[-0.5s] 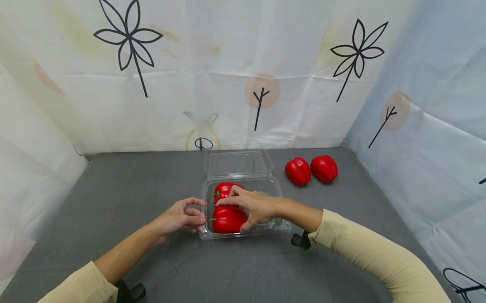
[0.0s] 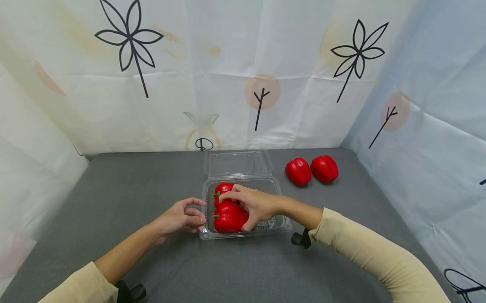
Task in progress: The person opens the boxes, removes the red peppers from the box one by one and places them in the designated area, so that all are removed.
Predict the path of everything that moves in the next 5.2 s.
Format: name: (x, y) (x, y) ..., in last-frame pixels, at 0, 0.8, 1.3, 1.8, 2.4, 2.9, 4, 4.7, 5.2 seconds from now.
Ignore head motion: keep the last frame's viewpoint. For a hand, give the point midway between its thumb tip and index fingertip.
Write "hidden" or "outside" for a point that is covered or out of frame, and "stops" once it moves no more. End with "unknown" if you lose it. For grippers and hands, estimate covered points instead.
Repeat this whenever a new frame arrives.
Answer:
red bell pepper: (231, 217) (241, 212) (274, 200) (306, 195) (333, 193) (338, 194) stops
right hand: (229, 217) (239, 210) (275, 199) (308, 195) (335, 190) (341, 190) (314, 173) (254, 182) (232, 194)

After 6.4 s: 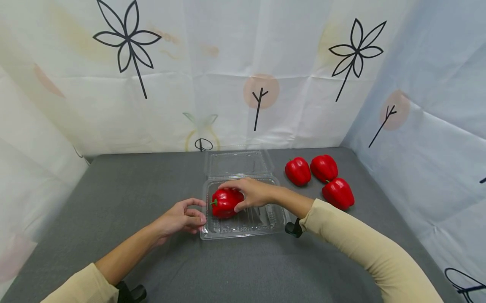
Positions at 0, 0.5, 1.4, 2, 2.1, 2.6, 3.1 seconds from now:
red bell pepper: (228, 203) (239, 206) (273, 191) (300, 184) (303, 184) (309, 188) (311, 196)
right hand: (225, 201) (235, 205) (271, 189) (300, 179) (305, 179) (312, 184) (313, 193)

